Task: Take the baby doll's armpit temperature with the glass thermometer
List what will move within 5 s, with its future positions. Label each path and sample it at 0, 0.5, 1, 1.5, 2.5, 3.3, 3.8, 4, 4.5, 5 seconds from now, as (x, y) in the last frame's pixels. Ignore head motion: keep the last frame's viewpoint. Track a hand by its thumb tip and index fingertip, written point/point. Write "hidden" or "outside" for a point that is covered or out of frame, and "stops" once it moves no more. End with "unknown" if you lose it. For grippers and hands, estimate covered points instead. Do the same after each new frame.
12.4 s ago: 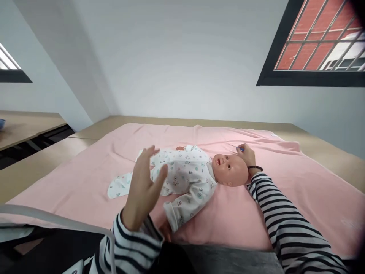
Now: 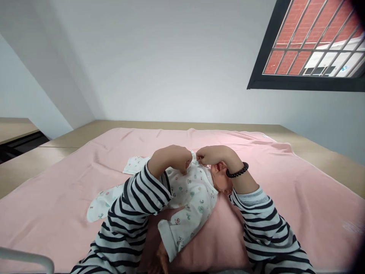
white patterned baby wrap shirt: (191, 185) (181, 192) (182, 193) (179, 193) (187, 192) (177, 190) stops
left hand: (183, 173)/(183, 171) (185, 178)/(184, 176) (187, 181)/(186, 176) (185, 177)/(183, 177) (187, 182)/(186, 183) (172, 182)/(170, 179) (172, 171)/(171, 171) (170, 168)/(170, 168) (173, 169)/(173, 170) (175, 176)/(174, 177)
right hand: (194, 159)/(195, 153) (194, 175)/(186, 172) (188, 179)/(190, 177) (188, 177)/(184, 176) (189, 174)/(191, 175) (187, 174)/(188, 173) (183, 179)/(182, 173) (182, 180)/(181, 173) (181, 181)/(176, 174) (185, 174)/(183, 163)

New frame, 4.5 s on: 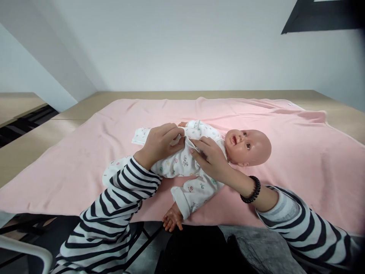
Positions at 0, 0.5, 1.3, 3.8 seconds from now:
left hand: (182, 137)/(182, 138) (184, 144)/(183, 146) (189, 142)/(185, 128) (188, 131)/(189, 132)
right hand: (192, 150)/(185, 143) (196, 142)/(193, 131) (189, 152)/(206, 122) unknown

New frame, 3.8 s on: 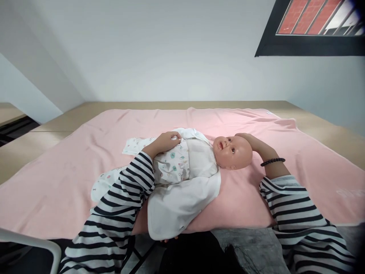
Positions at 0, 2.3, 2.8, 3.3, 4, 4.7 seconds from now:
white patterned baby wrap shirt: (185, 166) (186, 161) (184, 162) (182, 163) (178, 165) (178, 161)
left hand: (179, 140)/(181, 141) (173, 129)/(175, 129) unknown

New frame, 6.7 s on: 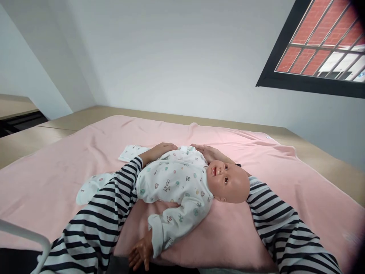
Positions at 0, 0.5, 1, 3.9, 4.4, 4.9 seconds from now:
right hand: (212, 173)/(219, 191) (213, 170)/(219, 191) (208, 163)/(207, 175) unknown

